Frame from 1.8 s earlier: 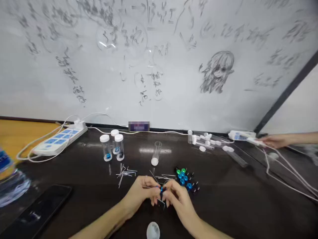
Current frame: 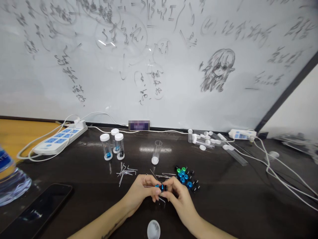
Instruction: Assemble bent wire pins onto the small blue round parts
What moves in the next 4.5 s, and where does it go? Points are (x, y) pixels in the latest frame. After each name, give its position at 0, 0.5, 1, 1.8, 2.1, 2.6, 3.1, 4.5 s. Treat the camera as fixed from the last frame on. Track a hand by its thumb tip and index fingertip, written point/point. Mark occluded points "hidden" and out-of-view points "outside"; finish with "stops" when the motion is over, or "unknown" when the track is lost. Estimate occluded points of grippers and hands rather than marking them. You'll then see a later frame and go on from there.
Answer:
left hand: (162, 191)/(161, 189) (163, 193)/(162, 188) (160, 185)/(160, 182) (162, 190)/(161, 187) stops
right hand: (162, 191)/(165, 190) (164, 188)/(165, 196) (164, 188)/(164, 184) (163, 188)/(164, 192) (163, 189)/(165, 193) (163, 187)/(166, 195) (163, 187)/(167, 196) (165, 185)/(166, 203)

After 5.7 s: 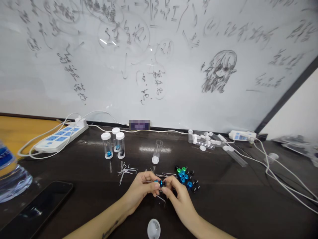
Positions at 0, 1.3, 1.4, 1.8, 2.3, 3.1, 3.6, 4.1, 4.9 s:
right hand: (163, 186)/(165, 189) (175, 181)/(164, 181) (174, 181)/(164, 181) (176, 182)/(165, 180) (173, 180)/(165, 181) (164, 186)/(163, 185) (166, 182)/(166, 200) (165, 181)/(165, 196) (174, 176)/(165, 182)

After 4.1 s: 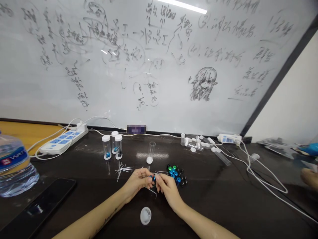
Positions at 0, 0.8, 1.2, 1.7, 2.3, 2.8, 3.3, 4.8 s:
right hand: (156, 175)/(157, 188) (164, 171)/(156, 176) (163, 170)/(155, 179) (163, 171)/(155, 176) (165, 171)/(156, 173) stops

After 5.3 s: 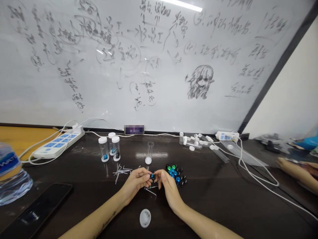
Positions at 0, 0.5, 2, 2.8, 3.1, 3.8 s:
right hand: (163, 172)/(154, 175) (161, 173)/(154, 174) (156, 176)/(156, 186) (156, 175)/(154, 186) (155, 177)/(155, 186) (158, 174)/(154, 177)

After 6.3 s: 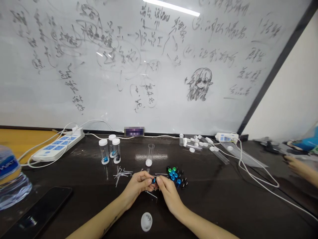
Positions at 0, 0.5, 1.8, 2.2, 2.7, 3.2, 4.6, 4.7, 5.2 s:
right hand: (157, 177)/(156, 189) (157, 177)/(156, 189) (156, 180)/(155, 178) (156, 180)/(155, 180) (157, 178)/(155, 186) (157, 180)/(155, 179) (156, 178)/(154, 184) (156, 179)/(154, 182) (156, 179)/(155, 186)

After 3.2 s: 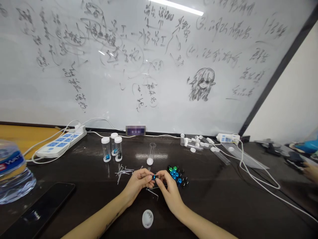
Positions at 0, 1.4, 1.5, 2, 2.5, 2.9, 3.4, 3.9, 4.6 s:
right hand: (158, 179)/(156, 178) (157, 177)/(155, 183) (157, 178)/(155, 181) (158, 178)/(157, 184) (159, 178)/(158, 176) (161, 174)/(157, 180) stops

